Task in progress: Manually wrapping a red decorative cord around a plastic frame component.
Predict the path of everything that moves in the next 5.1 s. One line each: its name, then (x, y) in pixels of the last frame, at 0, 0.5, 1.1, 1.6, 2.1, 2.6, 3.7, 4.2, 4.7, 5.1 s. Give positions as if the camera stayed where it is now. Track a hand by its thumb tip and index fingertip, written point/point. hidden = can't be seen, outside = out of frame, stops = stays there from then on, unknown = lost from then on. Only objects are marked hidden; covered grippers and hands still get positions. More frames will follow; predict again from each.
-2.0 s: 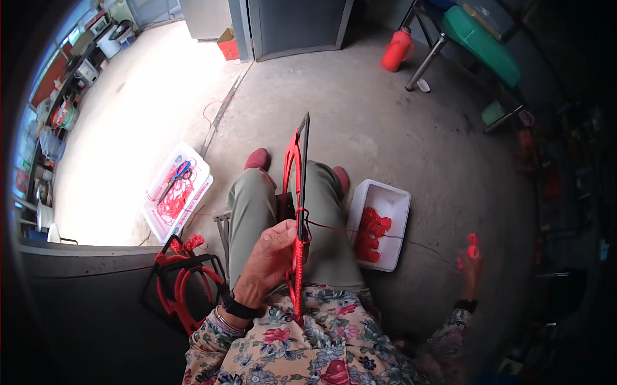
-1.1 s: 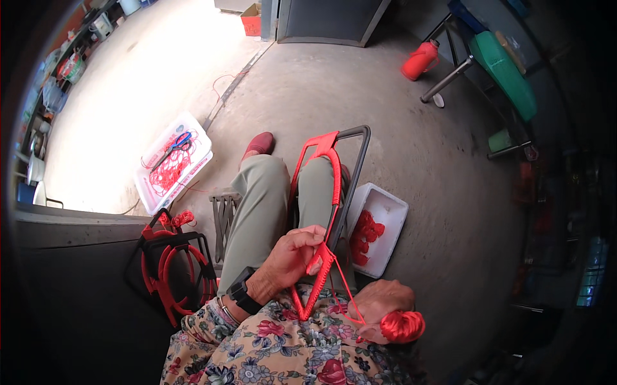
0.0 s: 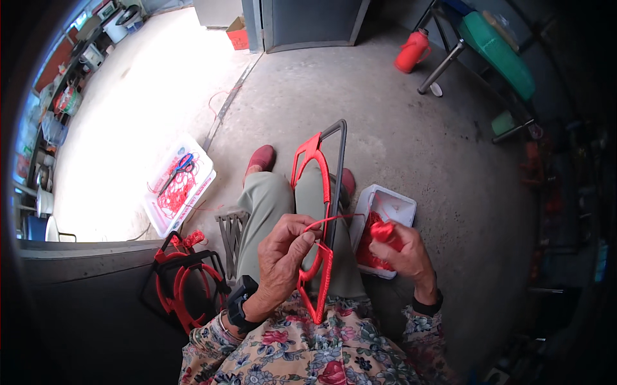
black plastic frame with red cord wrapping: (321, 217) (318, 216) (326, 226) (348, 222) (332, 221) (335, 225) (344, 225) (326, 222) (242, 226) (219, 229)
bundle of red cord: (385, 236) (315, 228) (359, 236) (461, 256) (436, 253) (443, 252) (379, 303) (353, 304) (242, 325) (209, 336)
left hand: (311, 237)/(316, 238) (307, 241)/(305, 240) (327, 252)/(322, 249) (354, 236)/(357, 235) (338, 230)/(339, 242) (343, 240)/(347, 251) (344, 248)/(350, 250) (330, 238)/(334, 248) (230, 248)/(249, 224) (203, 263)/(218, 236)
right hand: (376, 242)/(379, 230) (316, 240)/(316, 228) (379, 252)/(379, 226) (465, 255)/(461, 238) (431, 265)/(433, 256) (439, 257)/(439, 252) (367, 314)/(371, 305) (342, 320)/(340, 300) (247, 340)/(239, 318) (220, 338)/(210, 319)

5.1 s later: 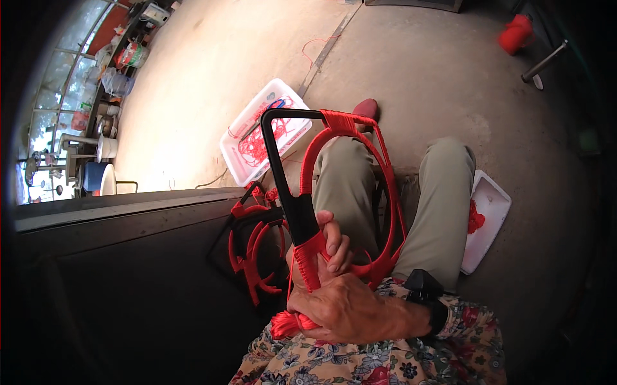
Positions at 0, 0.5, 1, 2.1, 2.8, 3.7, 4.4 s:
black plastic frame with red cord wrapping: (333, 197) (338, 180) (437, 202) (471, 206) (448, 249) (437, 248) (446, 247)
bundle of red cord: (292, 323) (343, 320) (488, 302) (521, 198) (503, 244) (500, 247) (481, 297)
left hand: (304, 237)/(329, 206) (306, 237)/(346, 226) (415, 255)/(432, 257) (461, 223)/(467, 221) (440, 251)/(456, 248) (422, 250)/(443, 238) (462, 326)/(477, 274)
right hand: (303, 325)/(300, 306) (343, 341)/(330, 319) (466, 331)/(473, 324) (514, 210)/(517, 196) (492, 248)/(495, 236) (491, 248)/(490, 237) (466, 294)/(492, 271)

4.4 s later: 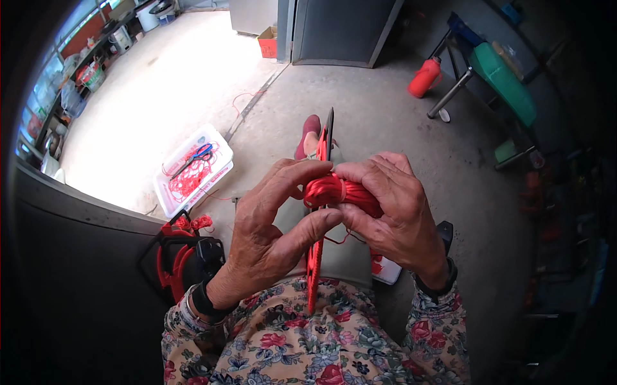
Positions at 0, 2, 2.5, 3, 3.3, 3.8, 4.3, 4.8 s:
black plastic frame with red cord wrapping: (319, 212) (319, 212) (319, 212) (336, 211) (336, 214) (349, 203) (356, 216) (371, 208)
bundle of red cord: (342, 193) (282, 162) (316, 184) (417, 192) (555, 250) (490, 239) (526, 284) (412, 232)
left hand: (333, 212)/(322, 165) (271, 175)/(274, 168) (316, 188)/(307, 192) (330, 209)/(339, 215) (328, 221)/(341, 225) (318, 226)/(324, 223) (336, 227)/(347, 232) (361, 225)/(365, 228)
right hand: (339, 209)/(341, 173) (337, 201)/(338, 182) (332, 207)/(327, 189) (419, 205)/(415, 190) (555, 252)/(546, 257) (492, 236)/(493, 227) (524, 294)/(517, 293) (402, 236)/(395, 218)

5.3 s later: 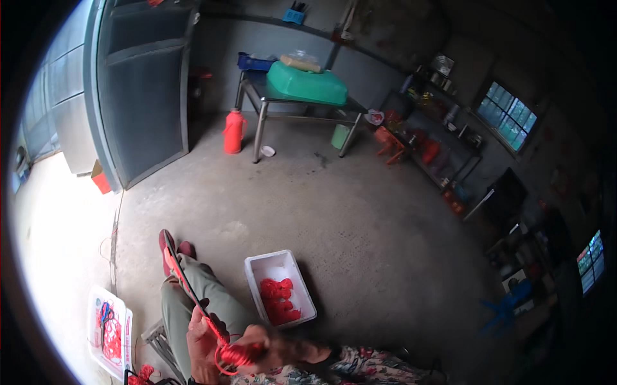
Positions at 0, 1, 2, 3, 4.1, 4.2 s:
bundle of red cord: (241, 355) (258, 366) (248, 336) (193, 311) (262, 295) (253, 298)
left hand: (204, 320)/(204, 300) (218, 310)/(228, 306) (220, 326)/(211, 326) (185, 313)/(184, 315) (200, 313)/(214, 303) (200, 313)/(213, 303)
right hand: (241, 366)/(224, 345) (253, 382)/(241, 367) (242, 357)/(223, 333) (206, 314)/(193, 302) (262, 299)/(257, 294) (250, 306)/(244, 300)

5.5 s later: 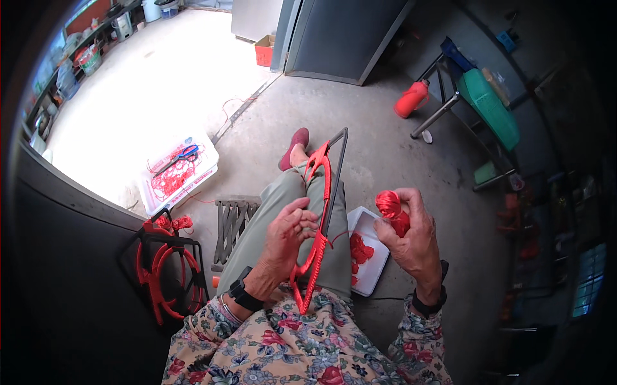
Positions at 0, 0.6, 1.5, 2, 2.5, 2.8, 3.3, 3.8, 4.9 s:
bundle of red cord: (392, 212) (307, 180) (277, 188) (299, 202) (338, 219) (340, 232) (363, 221) (380, 197) (393, 258)
left hand: (306, 214)/(317, 206) (292, 195)/(286, 190) (282, 191)/(275, 184) (305, 207)/(300, 198) (326, 228)/(333, 231) (321, 228)/(329, 227) (323, 226)/(330, 228) (333, 233)/(338, 236) (340, 224)/(351, 240)
right hand: (379, 215)/(391, 199) (334, 230)/(336, 222) (343, 226)/(340, 219) (309, 220)/(305, 208) (339, 231)/(335, 211) (338, 239)/(334, 221) (375, 215)/(362, 209) (393, 192)/(382, 175) (378, 256)/(384, 256)

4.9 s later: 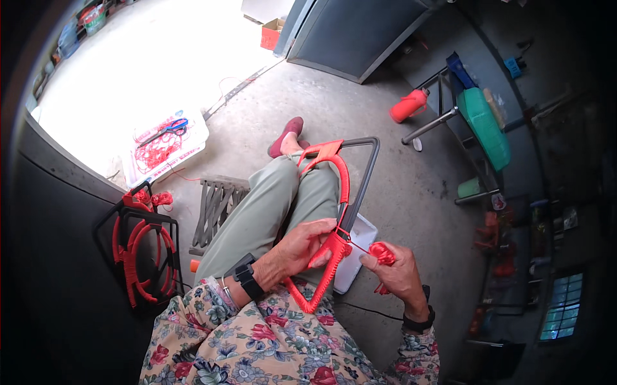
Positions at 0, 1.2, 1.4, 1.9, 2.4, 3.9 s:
black plastic frame with red cord wrapping: (326, 217) (335, 216) stops
bundle of red cord: (382, 260) (394, 285) (397, 281) (389, 258) (387, 262) (396, 268)
left hand: (331, 219)/(341, 237) (351, 233)/(363, 238) (354, 237)/(366, 238) (359, 244)/(347, 241) (359, 244)/(359, 241) (343, 232)/(347, 235)
right hand: (367, 256)/(373, 256) (380, 278)/(380, 286) (388, 274)/(386, 282) (375, 251)/(377, 250) (366, 256)/(371, 253) (373, 258)/(381, 252)

